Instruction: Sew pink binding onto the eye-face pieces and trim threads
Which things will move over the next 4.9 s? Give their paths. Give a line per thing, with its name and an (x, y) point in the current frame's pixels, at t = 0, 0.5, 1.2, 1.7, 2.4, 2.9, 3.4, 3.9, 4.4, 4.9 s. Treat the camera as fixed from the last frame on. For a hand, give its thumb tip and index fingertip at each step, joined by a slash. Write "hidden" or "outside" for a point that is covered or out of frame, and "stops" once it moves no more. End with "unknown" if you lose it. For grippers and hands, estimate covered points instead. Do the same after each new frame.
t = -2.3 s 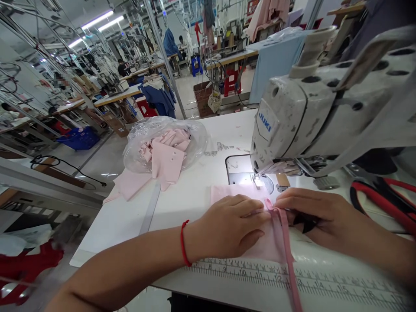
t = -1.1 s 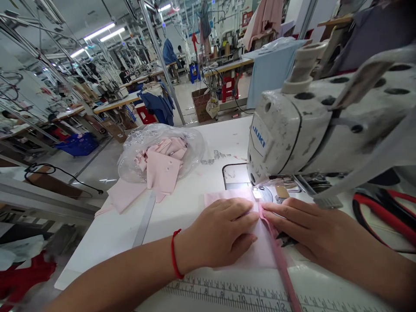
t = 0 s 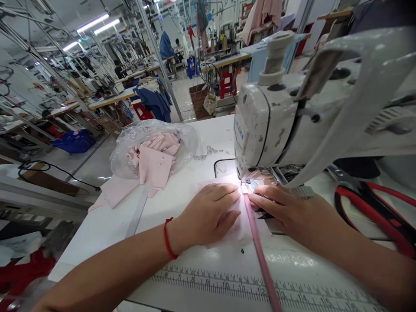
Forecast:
pale pink fabric piece with eyes: (234, 212) (228, 213) (231, 213) (229, 208) (231, 207) (229, 206) stops
long pink binding strip: (259, 248) (259, 242) (273, 237) (267, 237) (266, 244) (275, 241) (263, 240) (275, 236) (265, 238) (272, 235)
small black thread snips: hidden (288, 233) (287, 245) (277, 236) (276, 235) (284, 223) (272, 231) (283, 227) (273, 237) (279, 228)
left hand: (239, 214)/(246, 199) (274, 281)/(264, 278) (229, 219)/(244, 211) (230, 213)/(243, 206) (229, 213)/(243, 203) (234, 223)/(247, 217) (234, 222)/(248, 214) (236, 224)/(246, 214) stops
right hand: (275, 200)/(252, 199) (273, 217)/(244, 211) (288, 226)/(252, 217) (280, 220)/(250, 213) (286, 221)/(250, 211) (278, 211)/(250, 202) (280, 223)/(245, 210) (280, 215)/(253, 206) (275, 225)/(245, 214) (277, 217)/(250, 209)

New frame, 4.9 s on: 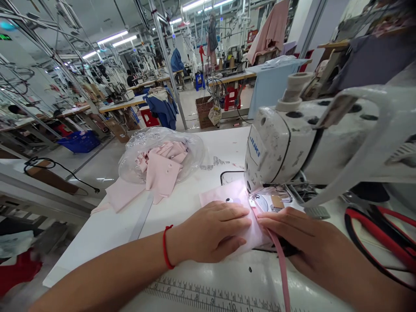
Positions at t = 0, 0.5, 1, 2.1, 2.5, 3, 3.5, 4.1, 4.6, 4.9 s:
pale pink fabric piece with eyes: (237, 217) (235, 219) (240, 226) (241, 222) (239, 217) (242, 221) (242, 218) stops
long pink binding strip: (281, 255) (271, 255) (290, 255) (292, 251) (272, 257) (287, 258) (274, 260) (271, 263) (282, 258) (283, 260)
small black thread snips: (288, 248) (280, 254) (296, 248) (297, 248) (281, 255) (295, 253) (283, 259) (281, 259) (291, 251) (291, 255)
left hand: (246, 242)/(254, 228) (248, 245)/(255, 228) (250, 253)/(255, 229) (251, 256)/(253, 229) (249, 246)/(254, 224) (251, 257)/(253, 230) (249, 248)/(253, 226) (248, 245)/(253, 222) (249, 247)/(250, 222) (249, 251)/(250, 226)
right hand: (286, 235)/(257, 224) (282, 239)/(253, 230) (285, 234)/(260, 221) (283, 236)/(260, 223) (285, 241)/(250, 227) (287, 237)/(260, 226) (290, 245)/(255, 233) (287, 246)/(253, 230) (288, 237)/(259, 226) (284, 238)/(259, 231)

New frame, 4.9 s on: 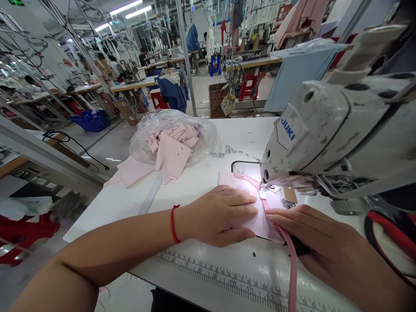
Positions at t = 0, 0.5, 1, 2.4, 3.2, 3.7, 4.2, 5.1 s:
long pink binding strip: (292, 250) (281, 250) (291, 246) (280, 248) (283, 249) (293, 253) (269, 247) (279, 279)
small black thread snips: (301, 247) (291, 247) (302, 247) (290, 248) (293, 248) (300, 245) (276, 243) hidden
left hand: (257, 238)/(260, 216) (260, 232)/(261, 212) (258, 236)/(258, 215) (254, 225)/(258, 209) (255, 230)/(258, 211) (257, 237)/(260, 216) (246, 224)/(267, 210) (242, 208)/(251, 202)
right hand: (295, 231)/(269, 221) (296, 236)/(262, 221) (298, 233)/(269, 220) (294, 239)/(260, 221) (295, 239)/(260, 220) (296, 231)/(267, 218) (270, 231)/(262, 222) outside

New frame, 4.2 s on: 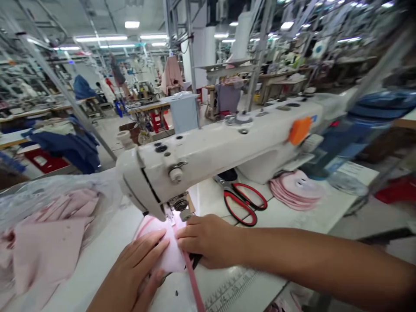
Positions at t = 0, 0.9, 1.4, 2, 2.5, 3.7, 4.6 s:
pale pink fabric piece with eyes: (162, 243) (163, 233) (161, 239) stops
long pink binding strip: (190, 269) (198, 297) stops
small black thread snips: (196, 258) (331, 207) (333, 207) (326, 203) (321, 200) (312, 198) (319, 208)
left hand: (162, 268)/(172, 238) (153, 254)/(164, 237) (154, 255)/(166, 240) (156, 255)/(168, 241) (158, 257)/(169, 247) stops
right hand: (189, 251)/(181, 248) (308, 202)/(308, 194) (304, 198)/(302, 191) (300, 197)/(300, 192) (296, 194)/(296, 189) (290, 193)/(289, 188) (304, 192)/(296, 195)

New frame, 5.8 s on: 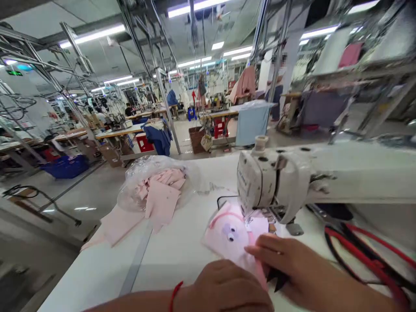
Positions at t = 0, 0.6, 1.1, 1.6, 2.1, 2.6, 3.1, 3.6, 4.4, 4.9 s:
pale pink fabric piece with eyes: (236, 235) (241, 241) stops
long pink binding strip: (260, 270) (265, 289) (272, 287) (267, 290) (268, 294) (269, 294) (266, 291) (265, 292) (267, 286) (271, 283)
small black thread snips: (277, 278) (280, 293) (283, 292) (277, 280) (278, 283) (280, 276) (278, 274) (276, 272) (275, 273) (279, 283)
left hand: outside (241, 261)/(249, 244) (243, 263)/(250, 250) (241, 261)/(249, 245) (247, 271)/(251, 251) (249, 276)/(254, 255) (249, 276)/(253, 255) (250, 276)/(255, 251) outside (243, 265)/(249, 244)
right hand: (289, 276)/(245, 257) (291, 270)/(258, 264) (289, 268)/(258, 265) (279, 254)/(259, 267) (291, 269)/(256, 261) (288, 261)/(255, 252) (291, 264)/(254, 253) (285, 266)/(251, 256) (282, 262)/(252, 256) (292, 260)/(259, 258)

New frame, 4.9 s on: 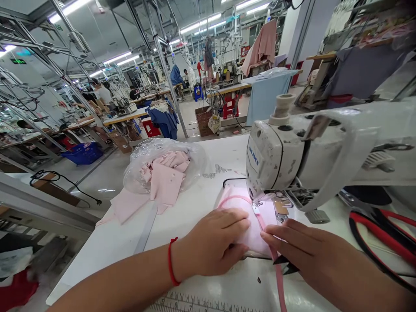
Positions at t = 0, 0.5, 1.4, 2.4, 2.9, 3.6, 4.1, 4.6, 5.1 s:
long pink binding strip: (276, 258) (270, 257) (271, 261) (282, 276) (275, 276) (275, 264) (272, 261) (272, 261) (283, 261)
small black thread snips: (287, 264) (289, 267) (289, 260) (296, 244) (288, 254) (290, 256) (287, 257) (286, 257) (306, 242)
left hand: (247, 245)/(256, 225) (251, 252)/(256, 236) (250, 252)/(257, 234) (259, 269)/(259, 241) (255, 260)/(258, 239) (256, 264)/(263, 240) (257, 266)/(265, 238) (257, 262)/(266, 237) (256, 262)/(260, 240)
right hand: (304, 242)/(266, 239) (305, 255)/(262, 241) (304, 253)/(264, 241) (295, 234)/(264, 224) (288, 241)/(260, 235) (301, 247)/(260, 233) (299, 249)/(258, 237) (302, 252)/(257, 238) (291, 235)/(268, 225)

